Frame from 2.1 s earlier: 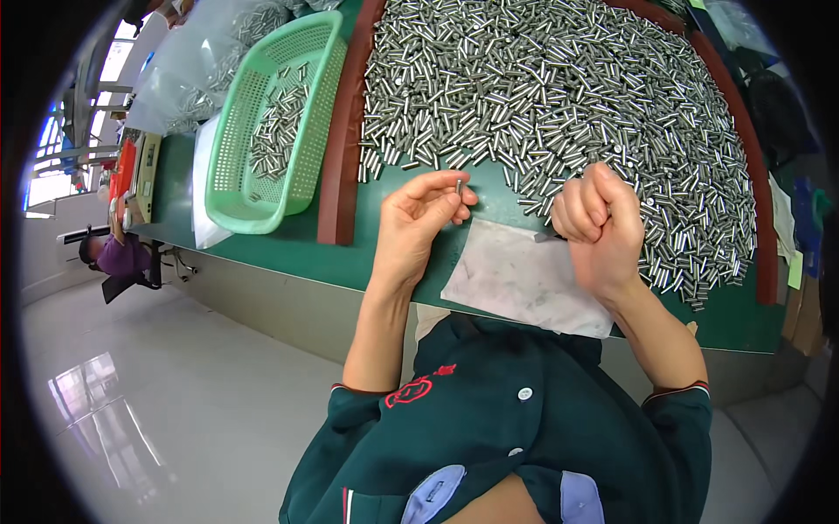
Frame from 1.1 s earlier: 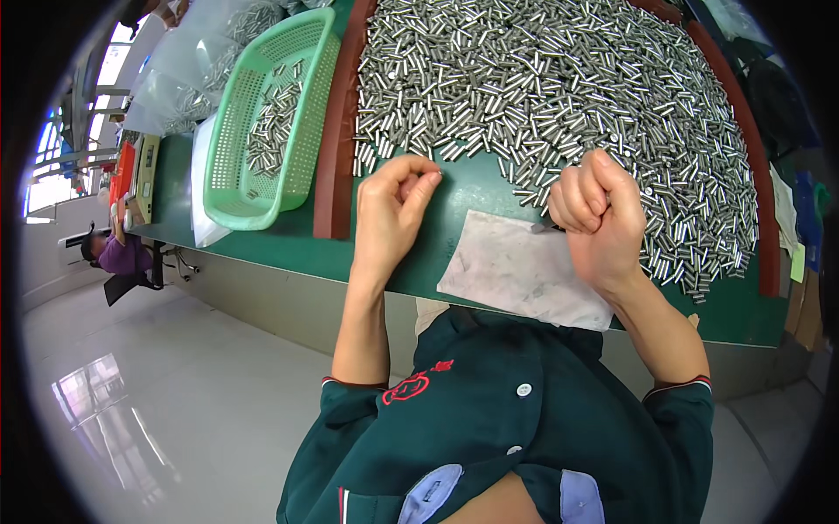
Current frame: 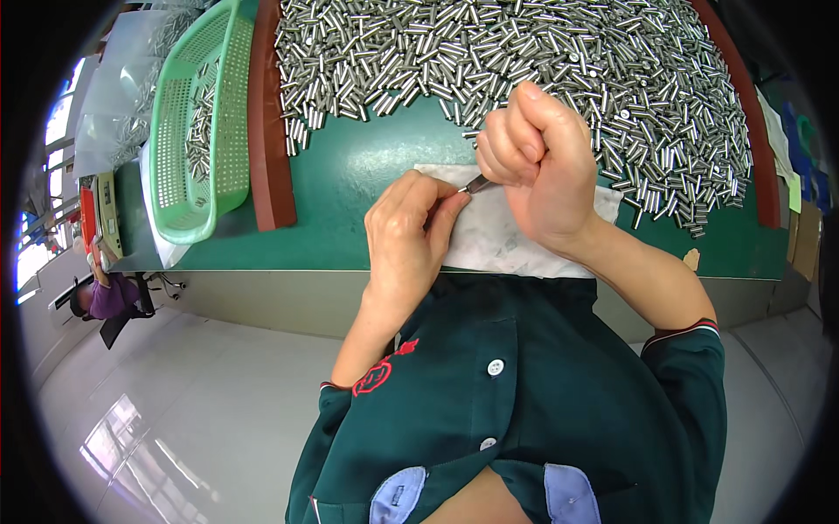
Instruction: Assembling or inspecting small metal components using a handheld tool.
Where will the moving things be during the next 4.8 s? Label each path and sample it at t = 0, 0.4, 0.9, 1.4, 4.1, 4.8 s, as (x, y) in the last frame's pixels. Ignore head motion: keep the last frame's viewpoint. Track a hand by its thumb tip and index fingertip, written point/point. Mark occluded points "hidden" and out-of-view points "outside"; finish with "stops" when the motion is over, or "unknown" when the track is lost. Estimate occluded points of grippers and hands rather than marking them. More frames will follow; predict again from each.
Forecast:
flat metal scraper blade: (480, 183) (474, 182) (492, 164) (494, 167) hidden hidden
small steel pin: (463, 190) (462, 184) (367, 157) hidden hidden hidden
left hand: (457, 198)/(442, 201) (457, 197)/(443, 198) (337, 137)/(368, 137) (352, 118)/(351, 98) (334, 113)/(366, 108) (354, 114)/(344, 112)
right hand: (523, 88)/(541, 155) (504, 97)/(521, 167) (557, 68)/(572, 132) (549, 68)/(567, 134) unknown

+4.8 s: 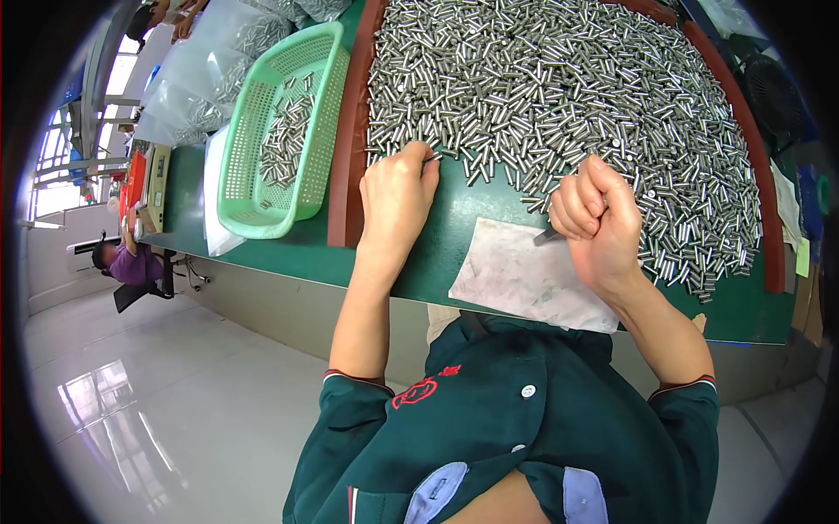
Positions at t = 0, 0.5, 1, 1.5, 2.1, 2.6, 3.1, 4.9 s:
flat metal scraper blade: hidden hidden hidden (542, 237) (532, 248) (531, 246) (529, 247) hidden
small steel pin: hidden (461, 163) (463, 175) (500, 245) (504, 246) (503, 246) (502, 248) hidden
left hand: (429, 163)/(421, 159) (450, 173)/(449, 163) (460, 183)/(458, 170) (493, 255)/(490, 246) (495, 254)/(492, 247) (496, 254)/(493, 246) (499, 254)/(493, 245) (485, 215)/(490, 205)

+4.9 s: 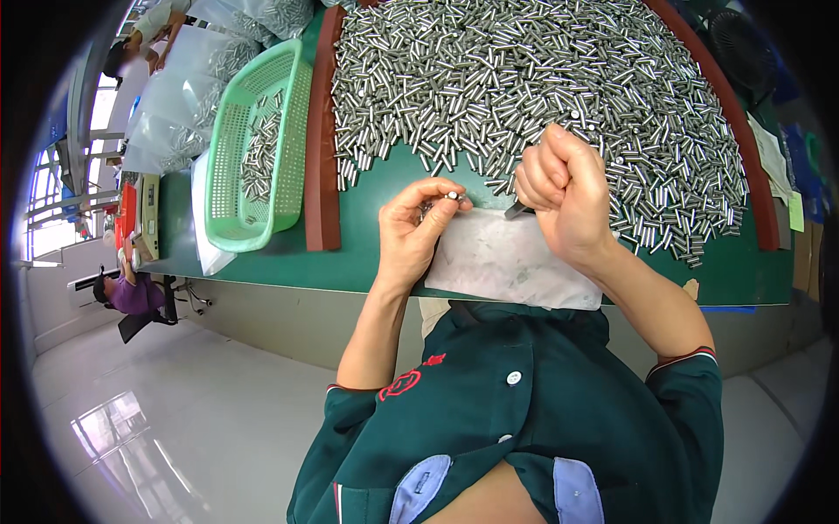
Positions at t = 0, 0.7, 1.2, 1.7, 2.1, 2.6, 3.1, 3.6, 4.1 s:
flat metal scraper blade: hidden (511, 221) (509, 225) (499, 222) (500, 221) (493, 222) (495, 229) (498, 226) (497, 222)
small steel pin: (454, 196) (483, 238) (485, 238) (481, 229) (484, 229) (483, 229) (481, 226) (428, 202) hidden
left hand: (450, 202)/(454, 193) (450, 240)/(461, 227) (476, 245)/(472, 236) (473, 236)/(464, 237) (474, 235)/(465, 236) (474, 234)/(467, 237) (471, 232)/(465, 233) (418, 201)/(435, 189) (413, 169)/(416, 161)

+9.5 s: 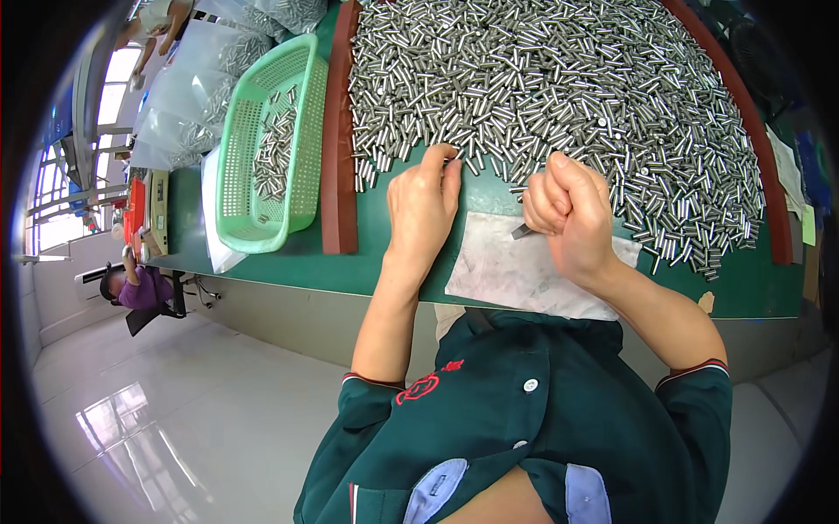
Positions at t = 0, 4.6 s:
left hand: (454, 165)/(447, 161) (415, 157)/(425, 180)

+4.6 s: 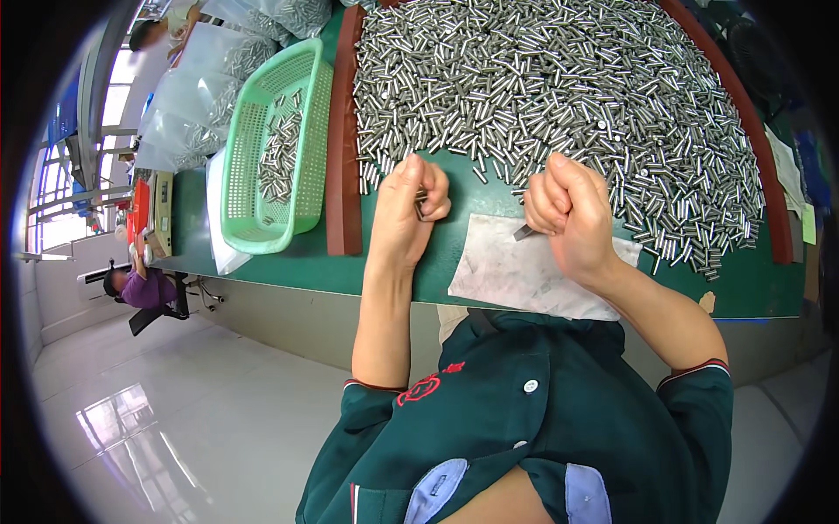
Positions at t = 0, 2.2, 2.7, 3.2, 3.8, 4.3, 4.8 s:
handful of steel pins: (421, 200) hidden hidden (415, 218) (421, 193) hidden hidden
left hand: (417, 160)/(427, 182) (415, 160)/(430, 164) (450, 162)/(446, 164) (420, 168)/(431, 160) (405, 159)/(435, 160) (212, 149)/(220, 140) (474, 160)/(480, 146)

